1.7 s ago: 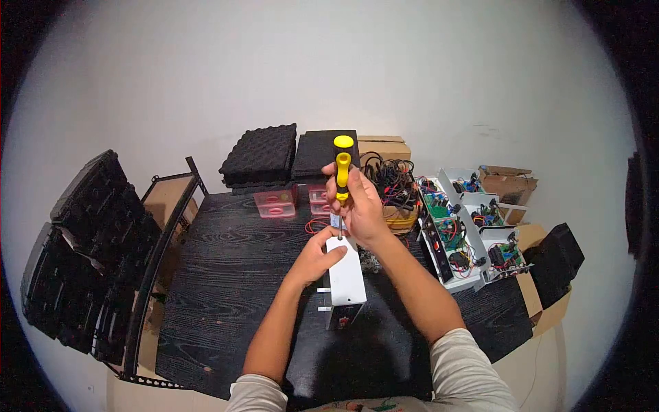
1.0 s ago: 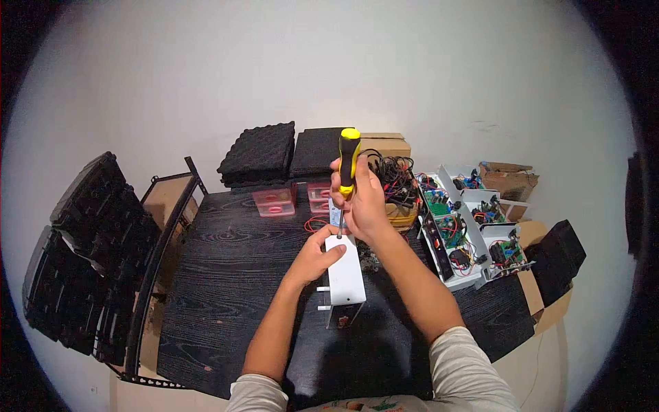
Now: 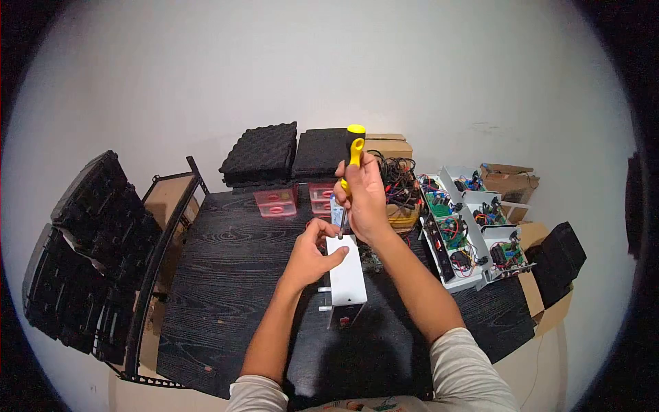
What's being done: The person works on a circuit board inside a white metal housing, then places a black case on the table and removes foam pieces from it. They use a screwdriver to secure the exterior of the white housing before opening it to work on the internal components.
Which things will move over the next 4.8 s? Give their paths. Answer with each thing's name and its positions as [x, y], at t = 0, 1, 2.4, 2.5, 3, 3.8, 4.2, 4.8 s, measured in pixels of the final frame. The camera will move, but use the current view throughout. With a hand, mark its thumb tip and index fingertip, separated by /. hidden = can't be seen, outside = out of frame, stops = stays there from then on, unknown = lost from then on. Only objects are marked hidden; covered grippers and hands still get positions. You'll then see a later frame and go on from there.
right hand: [365, 159]/[345, 151] [356, 162]/[334, 168] [350, 162]/[321, 169] [352, 159]/[326, 166] [336, 179]/[335, 170] [358, 163]/[330, 167] [365, 166]/[341, 161] [370, 170]/[351, 156]

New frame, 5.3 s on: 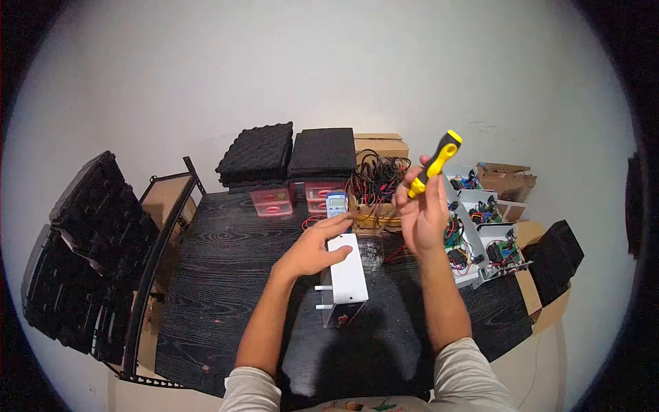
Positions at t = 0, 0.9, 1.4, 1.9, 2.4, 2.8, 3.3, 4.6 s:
yellow and black screwdriver: [426, 176] [402, 273] [408, 281] [408, 286] [407, 291] [407, 291] [407, 291] [431, 242]
white metal housing: [347, 279] [352, 278] [331, 298] [330, 300] [323, 301] [320, 296] [335, 287] [359, 286]
left hand: [347, 250]/[351, 222] [346, 316]/[332, 246] [335, 327]/[355, 272] [341, 324]/[348, 265] [309, 275]/[305, 243] [304, 299]/[312, 266] [334, 318]/[351, 279] [365, 315]/[383, 281]
right hand: [438, 176]/[422, 158] [399, 276]/[399, 267] [404, 285]/[410, 263] [369, 303]/[378, 267] [326, 331]/[310, 286] [338, 327]/[326, 276] [341, 326]/[355, 261] [442, 243]/[434, 202]

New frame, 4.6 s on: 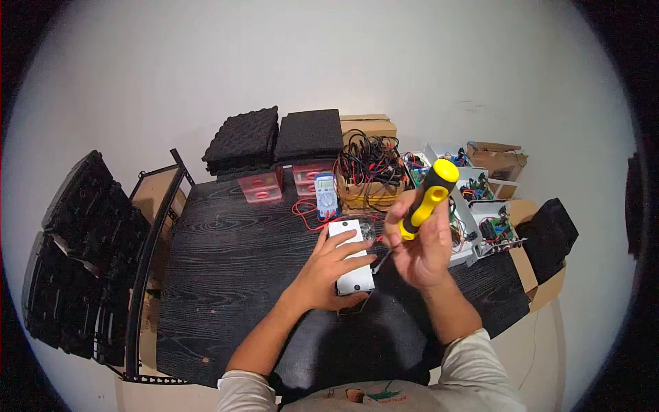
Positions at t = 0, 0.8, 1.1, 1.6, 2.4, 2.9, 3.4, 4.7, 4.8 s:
yellow and black screwdriver: [419, 214] [407, 235] [405, 234] [399, 237] [401, 232] [401, 234] [399, 228] [402, 223] [403, 222]
left hand: [358, 295]/[375, 259] [358, 294]/[372, 263] [359, 293]/[374, 263] [359, 293]/[370, 264] [359, 293]/[370, 264] [359, 294]/[371, 262] [360, 294]/[371, 262] [356, 298]/[359, 278] [352, 302]/[356, 289]
right hand: [431, 216]/[422, 175] [430, 233]/[403, 208] [432, 232]/[397, 212] [435, 225]/[390, 221] [431, 209]/[390, 218] [439, 222]/[395, 209] [433, 220]/[388, 206] [437, 216]/[392, 203] [433, 207]/[388, 198]

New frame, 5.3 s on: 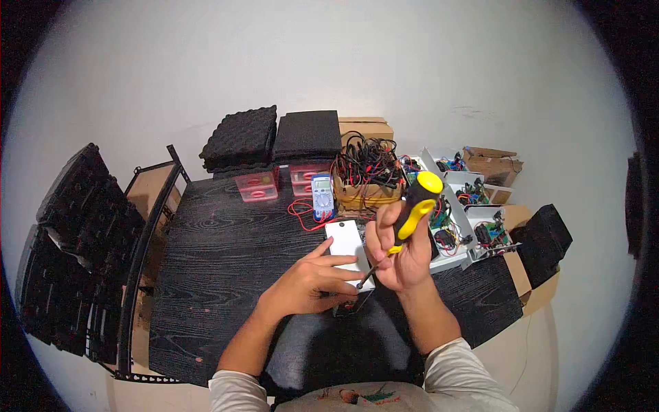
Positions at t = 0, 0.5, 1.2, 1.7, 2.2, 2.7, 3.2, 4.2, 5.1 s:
yellow and black screwdriver: [407, 226] [414, 231] [410, 228] [414, 223] [421, 222] [453, 196] [390, 164] [373, 162] [358, 161]
left hand: [345, 301]/[355, 294] [345, 301]/[360, 295] [347, 302]/[360, 296] [346, 305]/[364, 297] [348, 309]/[367, 294] [339, 200]/[350, 203] [341, 228]/[356, 214] [344, 235]/[353, 218] [344, 234]/[347, 213]
right hand: [435, 213]/[386, 213] [441, 206]/[399, 205] [442, 224]/[393, 204] [449, 211]/[402, 196] [455, 210]/[416, 194] [485, 193]/[462, 170] [413, 154]/[391, 143] [397, 149]/[369, 140] [364, 147]/[353, 146]

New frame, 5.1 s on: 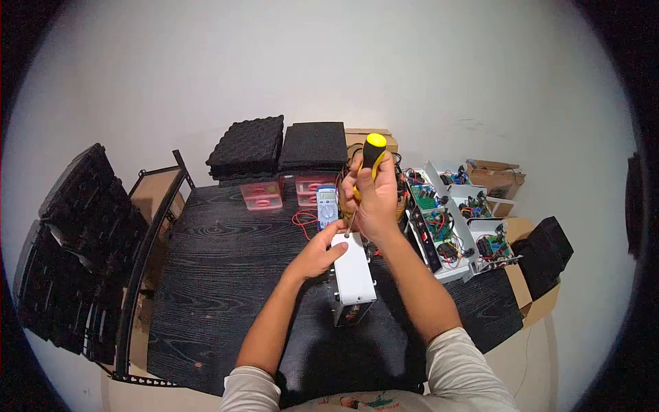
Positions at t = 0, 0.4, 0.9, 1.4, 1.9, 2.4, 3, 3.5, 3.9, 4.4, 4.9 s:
left hand: [349, 246]/[352, 225] [347, 246]/[352, 222] [347, 246]/[352, 225] [347, 245]/[350, 225] [347, 245]/[350, 227] [345, 247]/[342, 229] [344, 249]/[346, 241] stops
right hand: [373, 162]/[361, 160] [371, 162]/[353, 160] [375, 156]/[357, 152] [374, 160]/[358, 151] [376, 160]/[365, 157] [381, 167]/[366, 160] [350, 173]/[357, 156] [368, 166]/[362, 162] [361, 171]/[364, 156] [365, 169]/[366, 157] [379, 167]/[364, 152]

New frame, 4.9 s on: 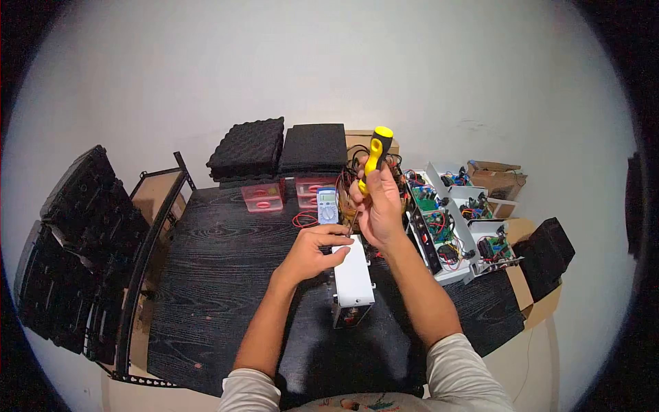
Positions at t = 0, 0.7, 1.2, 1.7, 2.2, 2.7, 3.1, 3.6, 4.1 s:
right hand: [378, 168]/[363, 154] [382, 163]/[362, 159] [397, 161]/[376, 164] [394, 163]/[371, 165] [381, 173]/[346, 182] [382, 163]/[354, 163] [382, 160]/[357, 160] [398, 166]/[376, 157] [382, 173]/[360, 166]

